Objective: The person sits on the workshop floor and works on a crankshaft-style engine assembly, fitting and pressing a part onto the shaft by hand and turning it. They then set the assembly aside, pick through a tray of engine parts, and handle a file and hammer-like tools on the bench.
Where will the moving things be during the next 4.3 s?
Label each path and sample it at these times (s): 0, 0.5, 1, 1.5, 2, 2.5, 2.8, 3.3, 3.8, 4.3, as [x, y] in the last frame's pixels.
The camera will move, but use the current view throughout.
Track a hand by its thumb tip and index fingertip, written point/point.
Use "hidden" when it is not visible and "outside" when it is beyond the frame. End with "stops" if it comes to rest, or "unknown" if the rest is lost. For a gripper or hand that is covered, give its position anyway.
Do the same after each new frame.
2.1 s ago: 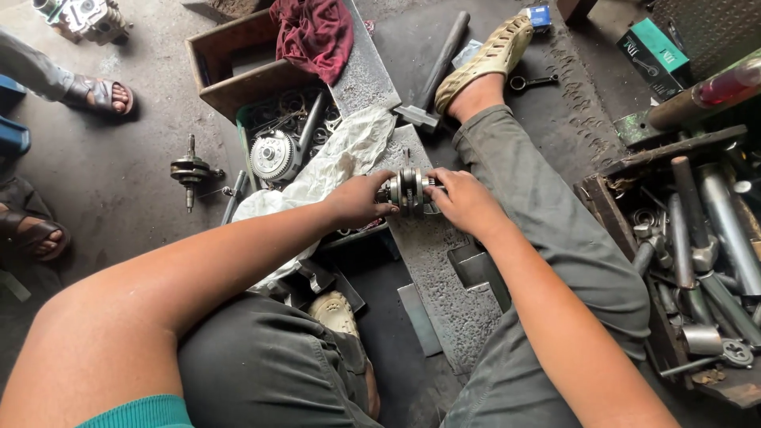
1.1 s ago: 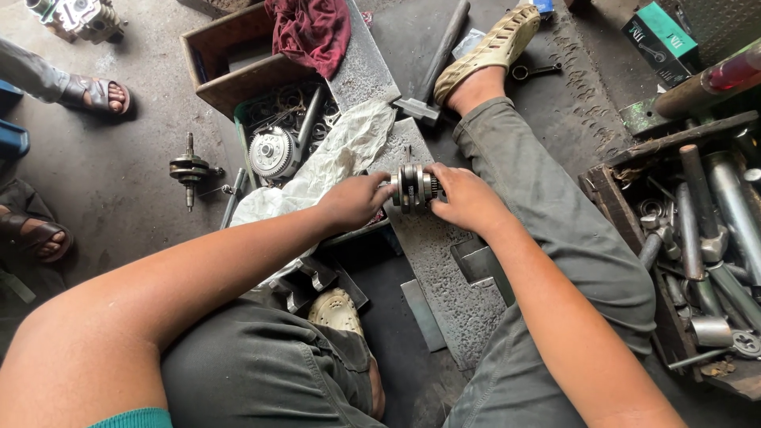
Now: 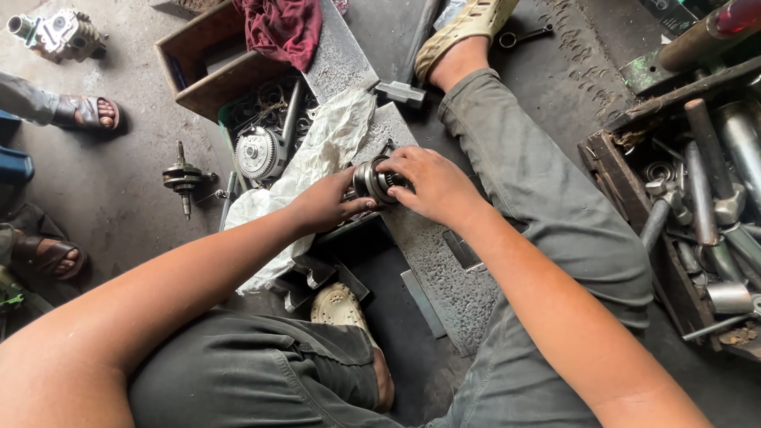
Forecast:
steel crankshaft assembly with gear: [375, 182] [377, 175] [377, 180] [378, 181] [379, 175] [378, 176] [372, 179] [397, 177] [380, 177] [375, 181]
left hand: [373, 206]/[368, 177] [370, 193]/[361, 176] [371, 184]/[357, 195] [363, 181]/[337, 148] [360, 199]/[343, 178] [364, 200]/[355, 174] [347, 197]/[346, 178] [377, 196]/[371, 172] [362, 197]/[352, 176] [348, 200]/[347, 180]
right hand: [391, 192]/[381, 165] [403, 161]/[394, 148] [413, 146]/[400, 141] [377, 210]/[382, 165] [401, 181]/[387, 151] [390, 189]/[382, 155] [380, 192]/[381, 164] [398, 198]/[388, 154] [392, 190]/[379, 159] [400, 188]/[386, 161]

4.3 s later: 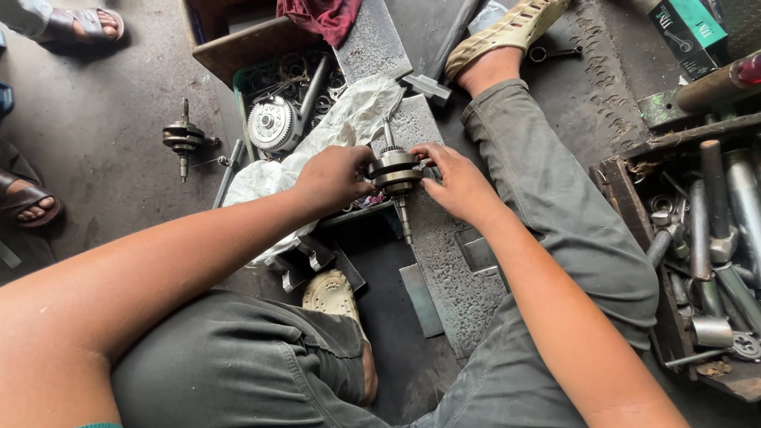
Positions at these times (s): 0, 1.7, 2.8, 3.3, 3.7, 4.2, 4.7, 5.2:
steel crankshaft assembly with gear: [395, 171] [425, 173] [426, 164] [425, 165] [414, 166] stops
hacksaw: hidden outside [459, 118] [689, 116] outside hidden hidden hidden
dark connecting rod: [553, 52] [553, 52] [553, 52] [553, 52] [553, 52] [571, 41] [589, 29] [530, 87]
left hand: [370, 186]/[371, 166] [399, 192]/[397, 164] [406, 187]/[402, 158] [430, 180]/[425, 131] [481, 108]/[478, 85] [520, 76]/[516, 81] [484, 203]/[469, 204] [498, 73]/[519, 81]
right hand: [424, 182]/[415, 152] outside [435, 175]/[446, 139] [715, 146]/[704, 126] [652, 147]/[636, 143] [570, 100]/[580, 83] [590, 39]/[593, 18] [549, 50]/[529, 45]

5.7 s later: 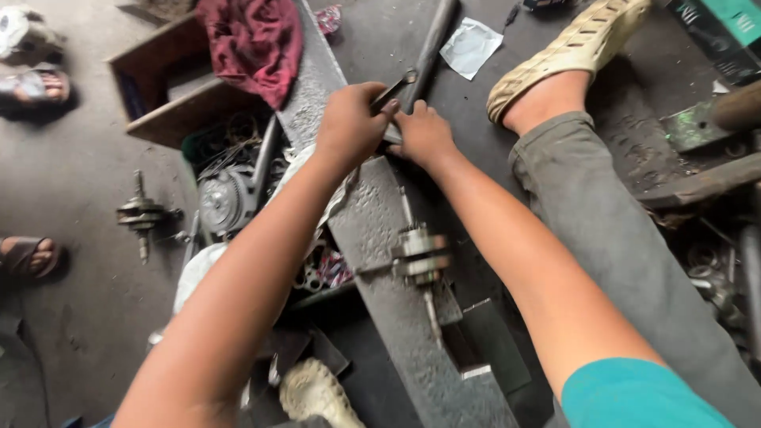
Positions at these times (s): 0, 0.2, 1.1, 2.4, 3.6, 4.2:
dark connecting rod: [390, 93] [350, 71] [570, 252] [243, 206] [220, 198] [236, 197]
metal-handled sledge hammer: [395, 131] [388, 80] [446, 58] stops
red-handled pliers: hidden hidden hidden [324, 191] [324, 191] [297, 196]
crumpled pink wrapper: [334, 267] [334, 267] [334, 267] [334, 267] [334, 267] [372, 249]
left hand: [396, 102]/[384, 100] [363, 89]/[359, 94] [505, 125]/[497, 135] [259, 218]/[257, 209] [243, 210]/[240, 201] [256, 202]/[265, 195]
right hand: [391, 151]/[396, 116] [406, 88]/[399, 62] [523, 196]/[522, 182] [330, 256]/[314, 238] [315, 251]/[308, 211] [316, 243]/[312, 204]

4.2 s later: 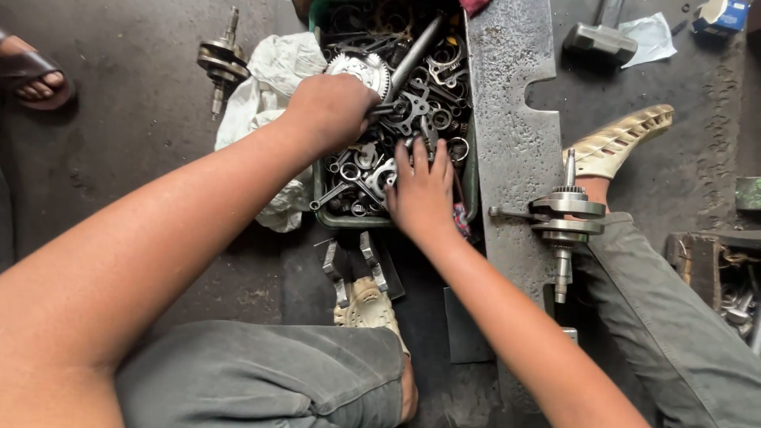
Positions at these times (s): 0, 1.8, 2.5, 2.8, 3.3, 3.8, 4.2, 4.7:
dark connecting rod: [383, 109] hidden outside outside [618, 391] [615, 386] [614, 382] [612, 377]
silver clutch basket with gear: [359, 76] hidden hidden hidden [348, 24] stops
red-handled pliers: [426, 133] [389, 132] stops
crumpled pink wrapper: [460, 219] [424, 206] stops
right hand: [392, 186]/[408, 142] [466, 141]/[464, 116] outside outside/[669, 424] [602, 399]/[652, 403] [604, 378]/[618, 381] [625, 394]/[656, 402] [587, 377]/[634, 391]

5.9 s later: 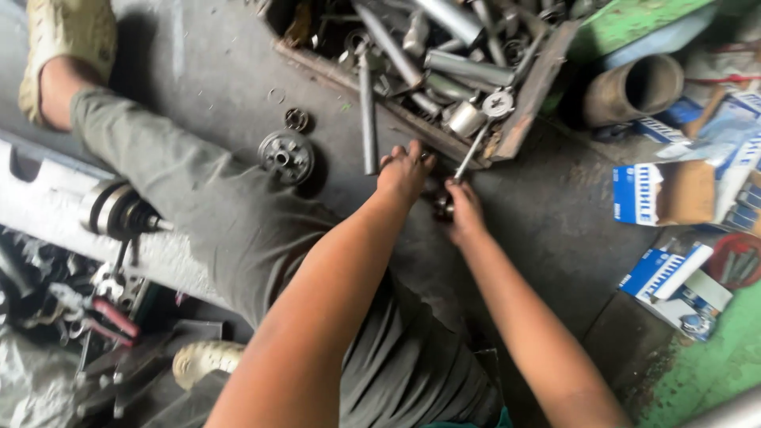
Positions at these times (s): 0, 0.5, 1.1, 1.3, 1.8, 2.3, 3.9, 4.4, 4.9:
small ball bearing: [427, 158] [410, 172] hidden hidden hidden hidden hidden hidden hidden
left hand: [419, 171]/[434, 151] [399, 167]/[409, 165] outside outside outside outside unknown
right hand: [447, 180]/[445, 179] [433, 191]/[422, 191] outside outside [13, 389]/[19, 388] [40, 343]/[44, 337] [40, 354]/[44, 347] [42, 354]/[46, 347] [37, 349]/[43, 347]

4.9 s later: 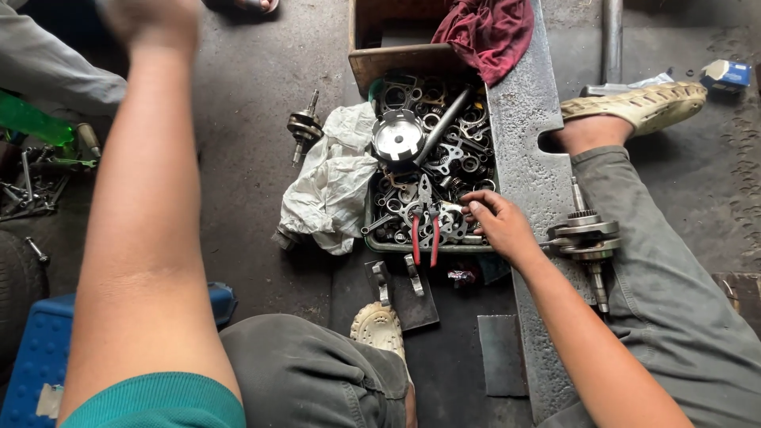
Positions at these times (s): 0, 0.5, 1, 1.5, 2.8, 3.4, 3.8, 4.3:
left hand: outside/[187, 10] [336, 85]/[329, 68] [271, 5]/[263, 8] [271, 50]/[281, 45] [401, 147]/[405, 146] [468, 198]/[471, 197] [485, 190]/[488, 184] [465, 196]/[470, 185]
right hand: [473, 205]/[463, 202] [476, 204]/[466, 201] [478, 208]/[468, 205] [479, 210]/[469, 206] [505, 188]/[492, 187] [549, 180]/[524, 180] stops

